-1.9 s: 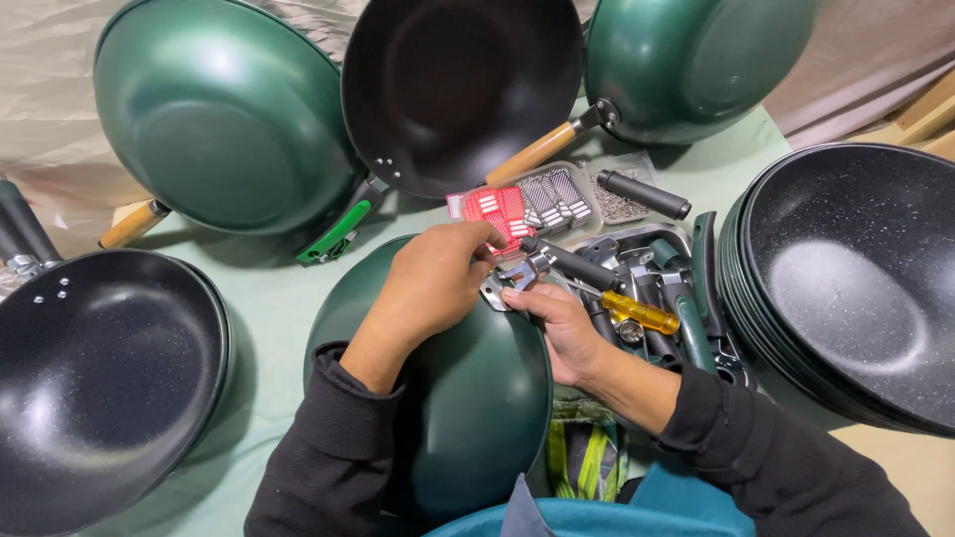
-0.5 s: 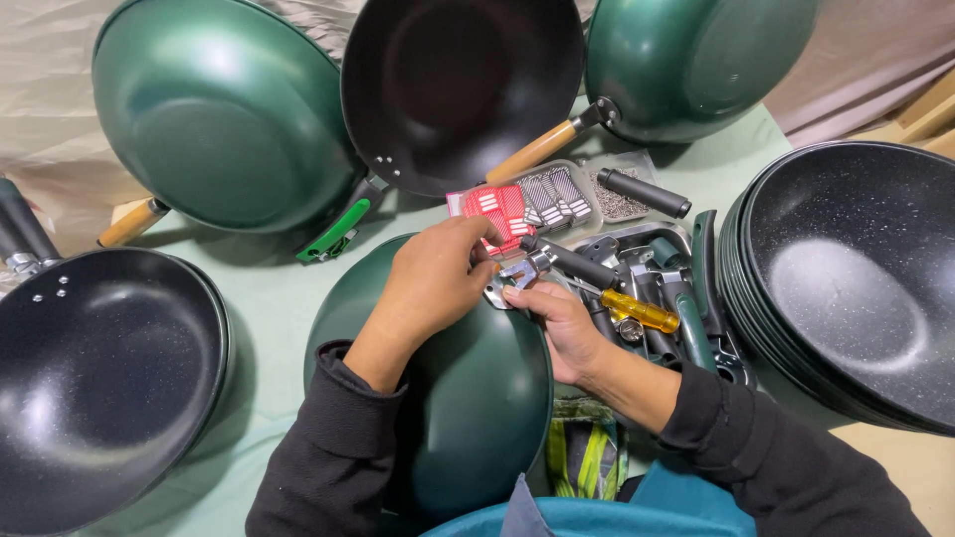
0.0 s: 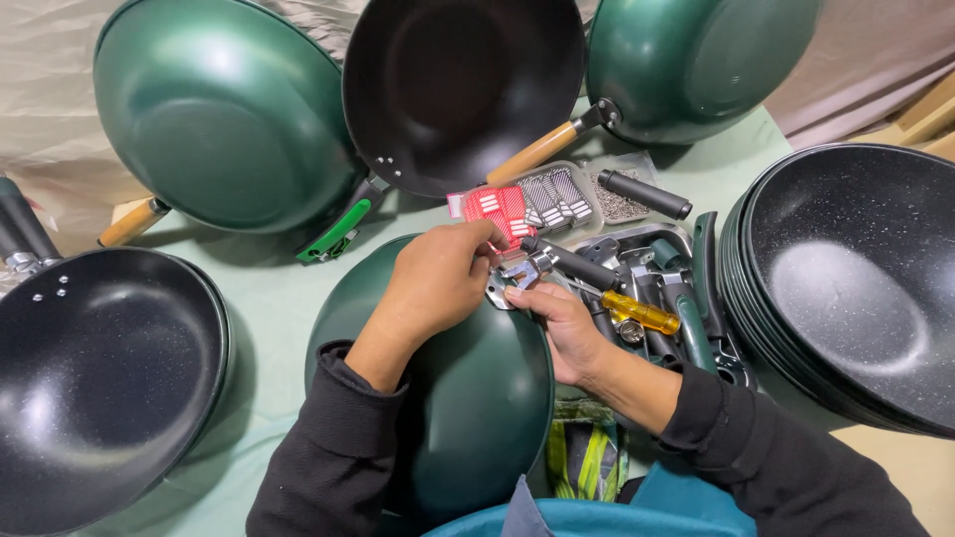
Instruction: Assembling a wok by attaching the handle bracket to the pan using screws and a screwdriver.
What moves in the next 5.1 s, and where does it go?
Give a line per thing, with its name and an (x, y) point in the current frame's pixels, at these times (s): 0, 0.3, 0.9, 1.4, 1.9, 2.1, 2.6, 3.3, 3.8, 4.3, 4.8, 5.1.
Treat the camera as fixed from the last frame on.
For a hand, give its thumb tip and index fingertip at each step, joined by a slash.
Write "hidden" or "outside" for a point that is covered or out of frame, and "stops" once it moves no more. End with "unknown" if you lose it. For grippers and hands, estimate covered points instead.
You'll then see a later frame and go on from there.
green wok with speckled black interior: (440, 380) (441, 380) (442, 381) (442, 381) (442, 380) (442, 380) (434, 382) (343, 340) (344, 388) (379, 370) (381, 351) (379, 356)
metal handle bracket: (521, 274) (521, 273) (521, 274) (522, 274) (524, 273) (523, 273) (500, 260) (231, 435) outside (276, 523) (271, 481) (273, 480)
left hand: (483, 262)/(498, 251) (487, 265)/(499, 247) (486, 264)/(498, 246) (487, 268)/(501, 250) (487, 265)/(500, 250) (490, 267)/(500, 251) (462, 263)/(467, 241) (248, 410)/(228, 411) (271, 529)/(240, 516) (285, 482)/(282, 480) (297, 454)/(274, 439) (275, 440)/(268, 437)
right hand: (507, 296)/(510, 305) (508, 297)/(511, 304) (507, 295)/(507, 299) (510, 295)/(513, 302) (510, 289)/(513, 297) (511, 288)/(513, 297) (474, 277)/(477, 294) (264, 451)/(248, 429) outside/(255, 526) (299, 500)/(298, 488) (280, 497)/(297, 446) (354, 373)/(356, 352)

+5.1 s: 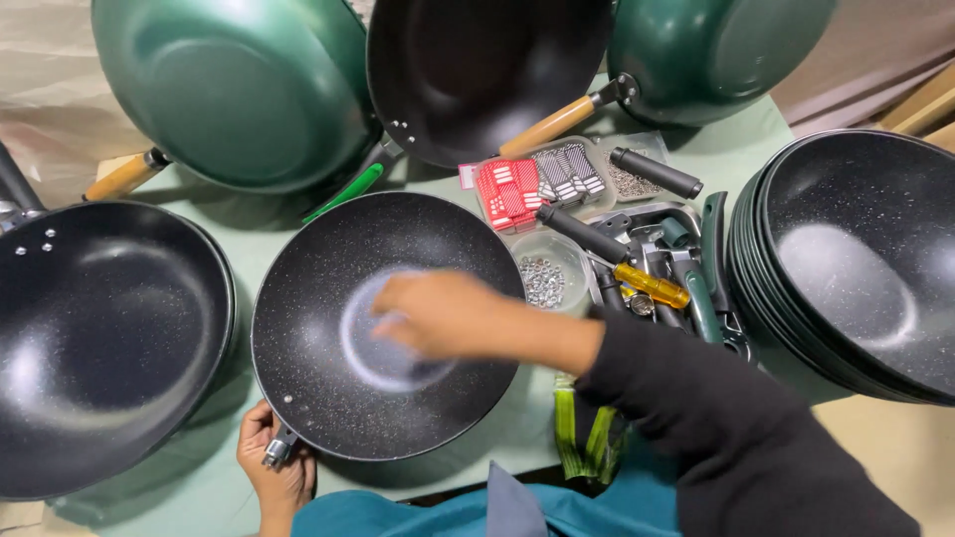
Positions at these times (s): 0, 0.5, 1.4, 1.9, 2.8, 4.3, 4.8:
metal handle bracket: (281, 446) (278, 439) (275, 441) (267, 437) stops
left hand: (282, 406)/(274, 403) (282, 402)/(274, 398) (296, 411)/(282, 395) (297, 414)/(282, 398) (308, 408)/(288, 399) (308, 415)/(290, 396) (305, 423)/(286, 397)
right hand: (378, 334)/(376, 314) (556, 263)/(543, 266) (552, 271)/(544, 272) (552, 269)/(542, 271) (422, 308)/(412, 304) (457, 231)/(449, 229) (571, 273)/(561, 271)

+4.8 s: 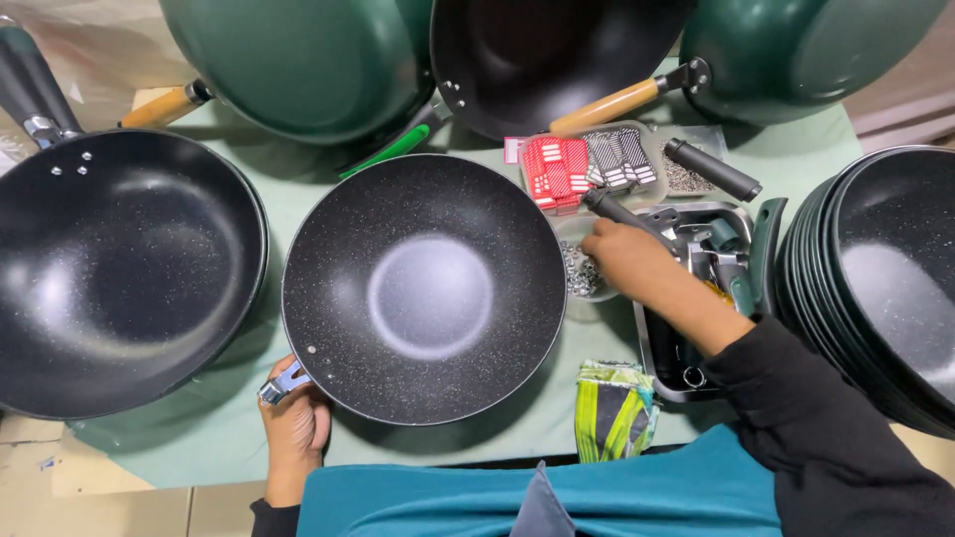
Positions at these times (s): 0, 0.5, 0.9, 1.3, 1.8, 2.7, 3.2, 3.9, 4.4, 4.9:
left hand: (323, 378)/(307, 350) (319, 367)/(302, 356) (324, 379)/(316, 360) (335, 372)/(317, 355) (323, 381)/(314, 366) (311, 366)/(309, 371) (330, 366)/(326, 368) (334, 365)/(316, 367) (340, 368)/(318, 357) (338, 380)/(321, 364)
right hand: (608, 261)/(598, 259) (595, 260)/(588, 260) (612, 243)/(605, 244) (408, 350)/(405, 346) (295, 410)/(305, 398) (327, 325)/(330, 326) (335, 346)/(336, 343) (335, 351)/(331, 350) stops

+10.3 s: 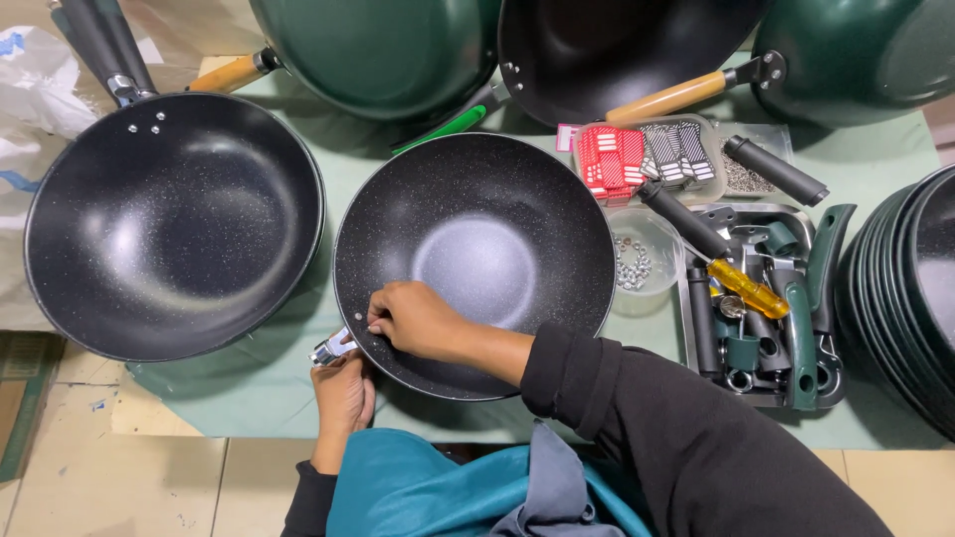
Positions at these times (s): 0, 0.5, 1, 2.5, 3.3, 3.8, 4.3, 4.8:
green wok with speckled black interior: (475, 265) (474, 265) (475, 264) (447, 257) (620, 230) (629, 243) (616, 255) (617, 257)
metal handle bracket: (333, 348) (333, 347) (332, 346) (289, 351) (724, 93) (755, 157) (733, 171) (743, 172)
left hand: (370, 343)/(366, 335) (374, 341)/(361, 328) (375, 340)/(361, 323) (328, 341)/(316, 328) (646, 119)/(664, 135) (716, 149)/(712, 160) (696, 165)/(700, 174) (710, 174)/(708, 178)
right hand: (370, 325)/(378, 324) (371, 323)/(377, 323) (372, 321)/(375, 323) (404, 402)/(341, 326) (671, 261)/(638, 208) (709, 260)/(691, 208) (702, 269)/(682, 216) (700, 272)/(680, 216)

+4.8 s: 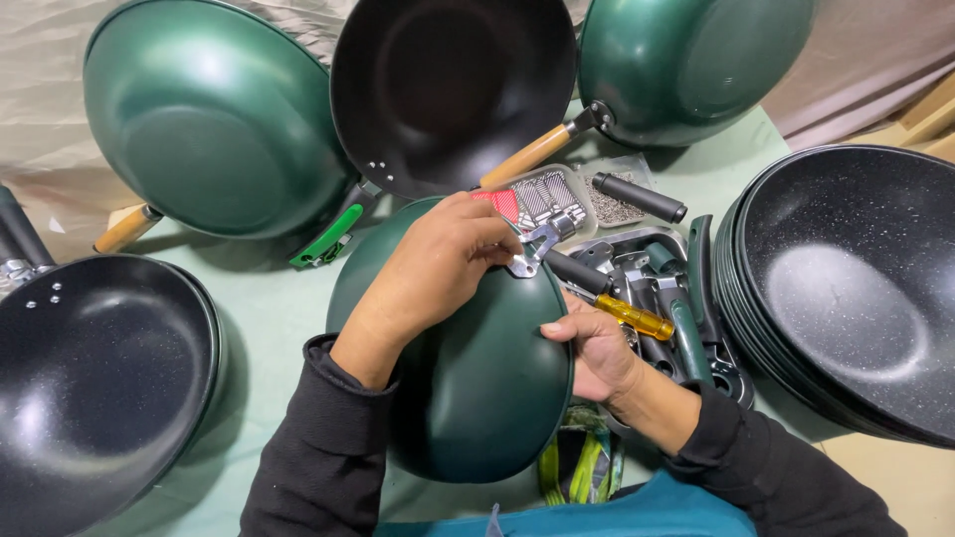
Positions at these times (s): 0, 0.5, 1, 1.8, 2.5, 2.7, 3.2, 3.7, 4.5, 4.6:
right hand: (545, 335)/(517, 287) (546, 337)/(516, 289) (545, 336)/(514, 288) (540, 316)/(516, 290) (520, 313)/(513, 294) stops

